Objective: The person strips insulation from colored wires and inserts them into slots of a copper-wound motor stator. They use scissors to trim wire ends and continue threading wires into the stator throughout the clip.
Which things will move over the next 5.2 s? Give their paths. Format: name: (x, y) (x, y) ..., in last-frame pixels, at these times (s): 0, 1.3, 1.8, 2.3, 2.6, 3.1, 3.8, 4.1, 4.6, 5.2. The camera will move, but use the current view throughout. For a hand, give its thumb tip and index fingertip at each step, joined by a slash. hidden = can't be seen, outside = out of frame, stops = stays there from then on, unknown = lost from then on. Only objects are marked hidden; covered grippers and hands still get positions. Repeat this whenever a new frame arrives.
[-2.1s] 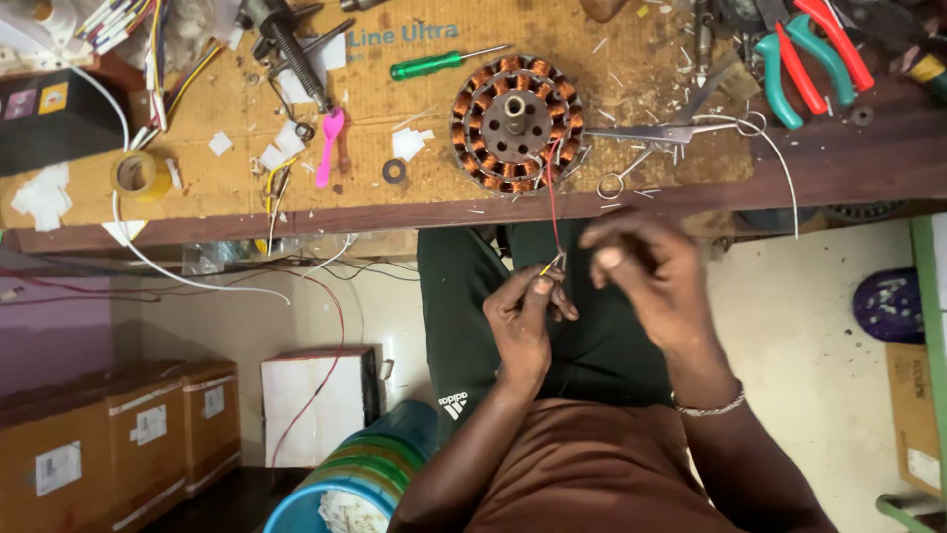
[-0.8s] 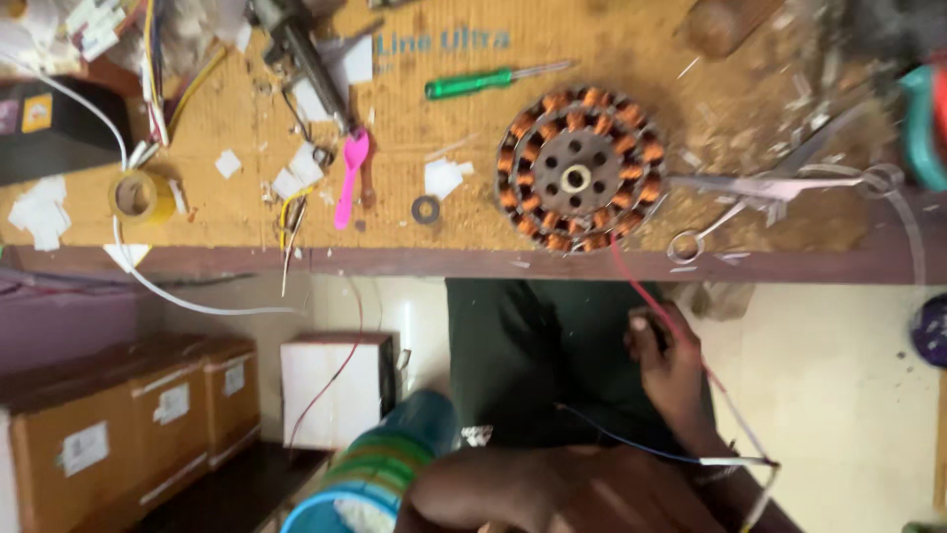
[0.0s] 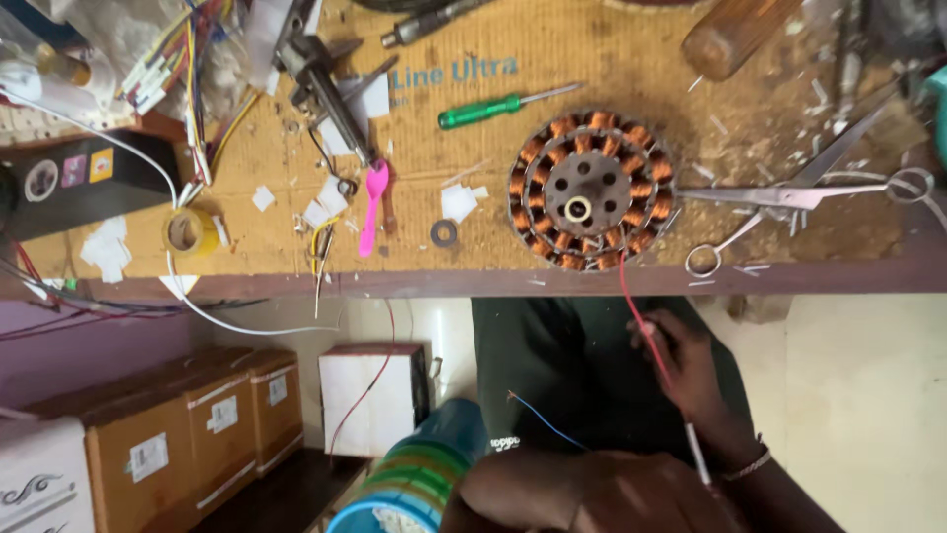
steel scissors: (792, 197) (792, 197) (792, 197) (792, 197) (792, 197) (753, 311) (711, 436) (674, 399) (651, 387) (689, 377)
yellow wire with white sleeve: hidden (665, 336) (721, 392) (676, 382) (586, 385) (524, 399) (569, 395) (589, 393) (607, 403) (621, 409)
blue wire with white sleeve: (547, 423) (518, 398) (535, 376) (505, 356) (521, 353) (544, 348) (509, 332) (532, 317) (528, 321) (523, 332)
left hand: outside (658, 357)/(684, 351) (713, 404)/(722, 380) (670, 381)/(680, 357) (532, 378)/(537, 334) (460, 370)/(472, 356) (588, 383)/(593, 376) (617, 381)/(614, 384) (632, 398)/(628, 400) (654, 394)/(649, 399)
right hand: (646, 322)/(635, 327) (796, 385)/(750, 387) (759, 384)/(755, 374) (897, 338)/(868, 329) (896, 249)/(900, 218) unknown

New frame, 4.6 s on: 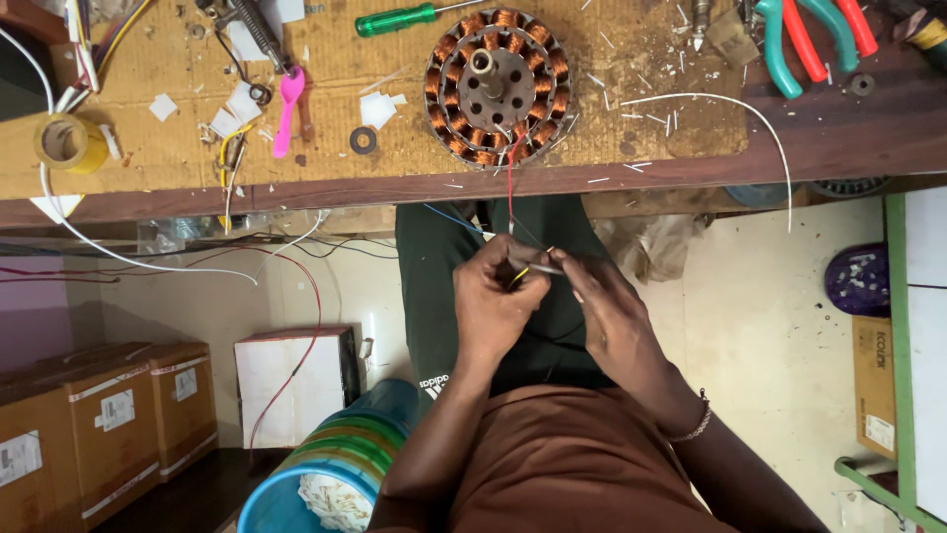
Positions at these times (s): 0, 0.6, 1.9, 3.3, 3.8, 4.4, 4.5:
steel scissors: (559, 272) (589, 262) (680, 41) stops
yellow wire with white sleeve: (521, 275) (532, 274) (423, 237) hidden (534, 212) hidden hidden
blue wire with white sleeve: (451, 219) (447, 225) hidden (408, 200) stops
left hand: (541, 268)/(538, 269) (558, 257)/(554, 262) (390, 181)/(411, 166) (560, 122)/(561, 96) (560, 116)/(563, 90) (551, 120)/(561, 94) (551, 125)/(562, 96)
right hand: (587, 294)/(561, 253) (606, 285)/(597, 247) (565, 124)/(559, 80) (615, 114)/(622, 103) (620, 104)/(629, 93) (617, 105)/(624, 97) (611, 99)/(619, 89)

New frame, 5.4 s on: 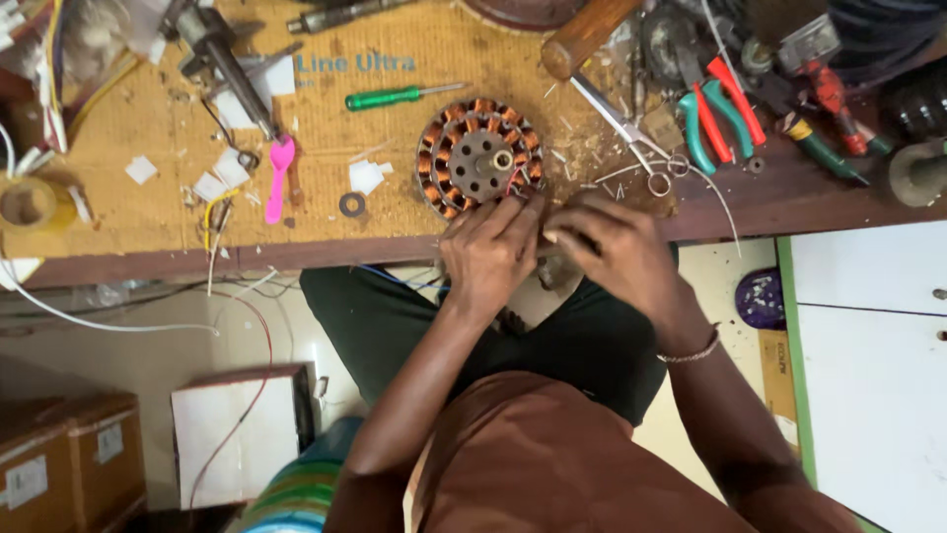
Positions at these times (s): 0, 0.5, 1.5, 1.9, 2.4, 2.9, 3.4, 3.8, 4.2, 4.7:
left hand: (527, 222)/(537, 194) (528, 225)/(535, 204) (522, 217)/(534, 204) (524, 222)/(533, 199) (531, 219)/(533, 205) (533, 220)/(528, 216) (533, 221)/(522, 221) (532, 219)/(525, 219) (542, 213)/(535, 205) (545, 214)/(534, 215)
right hand: (557, 216)/(557, 200) (565, 201)/(568, 189) (556, 214)/(559, 205) (565, 185)/(566, 175) (550, 195)/(552, 183) (551, 201)/(552, 189) (549, 214)/(551, 203) (558, 185)/(557, 175) (577, 209)/(564, 201) (555, 208)/(556, 208)

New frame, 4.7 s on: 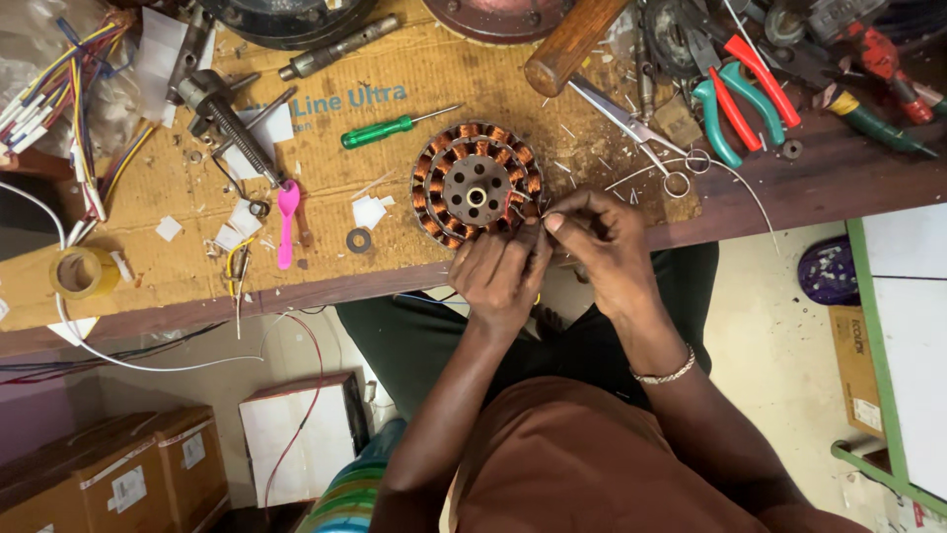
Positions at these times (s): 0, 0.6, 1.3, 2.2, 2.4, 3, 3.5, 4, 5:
yellow wire with white sleeve: (537, 298) (535, 300) (537, 296) (536, 298) (538, 297) (531, 233) (525, 234) (521, 233) (533, 225)
left hand: (540, 229)/(528, 232) (538, 228)/(524, 233) (534, 225)/(521, 225) (530, 224)/(520, 224) (531, 224)/(520, 222) (533, 224)/(525, 218) (530, 223)/(522, 215) (530, 223)/(523, 211) (520, 224)/(518, 211)
right hand: (551, 221)/(553, 220) (552, 216)/(542, 199) (569, 223)/(552, 197) (565, 230)/(551, 206) (566, 229)/(550, 213) (553, 198)/(550, 193) (551, 201)/(557, 194) (551, 215)/(554, 195) (548, 230)/(547, 207)

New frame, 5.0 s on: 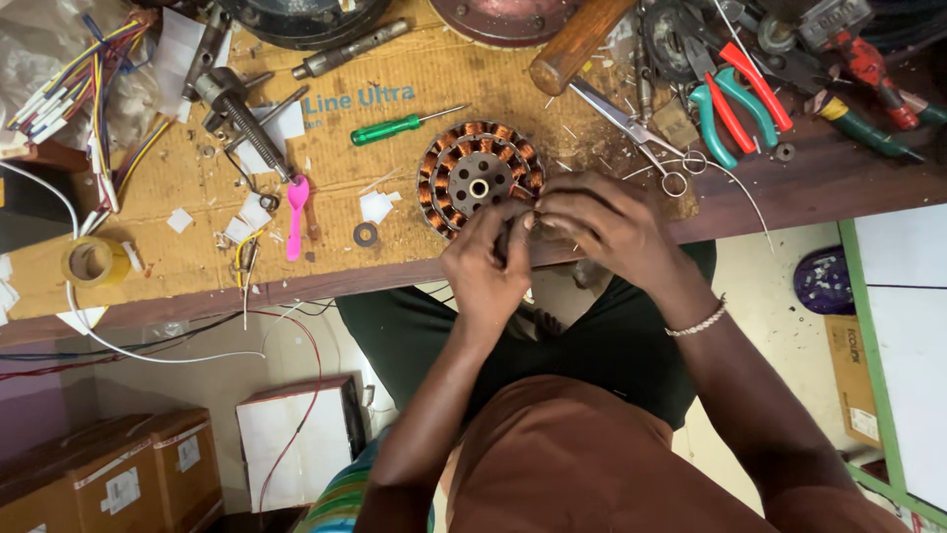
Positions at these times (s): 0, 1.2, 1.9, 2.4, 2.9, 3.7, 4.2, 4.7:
copper-wound motor stator: (479, 179) (479, 179) (479, 179) (479, 179) (479, 179) (479, 179) (479, 179) (503, 181)
yellow wire with white sleeve: (534, 219) (536, 228) (538, 222) (538, 225) (539, 224) (540, 218) (514, 248) (515, 251)
left hand: (522, 218)/(519, 205) (516, 224)/(526, 205) (516, 226)/(524, 210) (518, 227)/(528, 208) (522, 223)/(527, 207) (529, 223)/(529, 205) (473, 215)/(462, 187) (500, 200)/(496, 164)
right hand: (549, 224)/(548, 201) (548, 213)/(548, 217) (547, 213)/(545, 223) (548, 214)/(551, 225) (552, 215)/(553, 208) (556, 206)/(566, 203) (573, 275)/(555, 284) (509, 320)/(500, 295)

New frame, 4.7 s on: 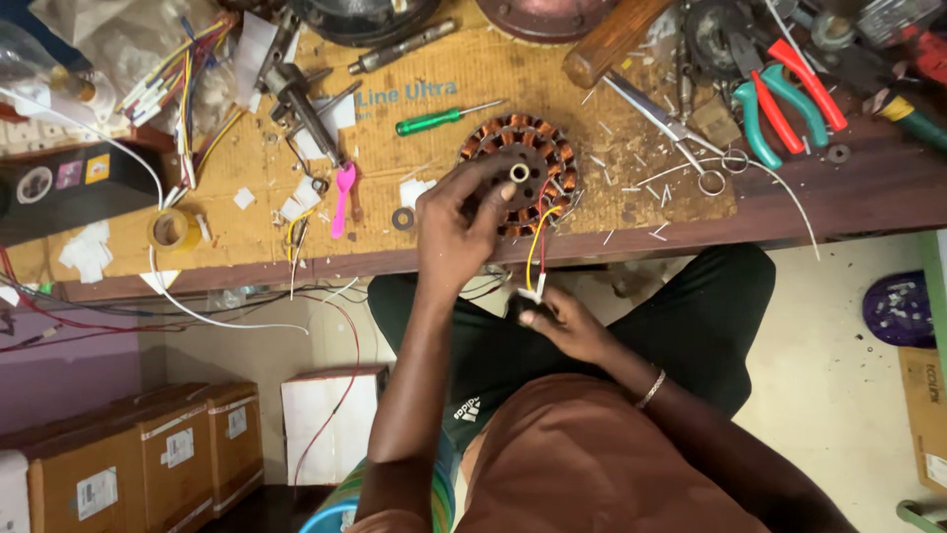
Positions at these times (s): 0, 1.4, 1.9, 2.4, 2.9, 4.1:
yellow wire with white sleeve: (533, 246) (475, 217) (488, 208) stops
blue wire with white sleeve: hidden (523, 309) (571, 311) (565, 290) (575, 293) (586, 338)
left hand: (512, 191)/(510, 157) (445, 291)/(443, 283) (558, 321)/(550, 290) (557, 299)/(559, 287) (563, 300)/(567, 284) (570, 337)/(574, 326)
right hand: (526, 315)/(520, 291) (587, 317)/(579, 307) (592, 309)/(591, 291) (657, 271)/(654, 260) (584, 300)/(586, 292) (661, 255)/(656, 263)

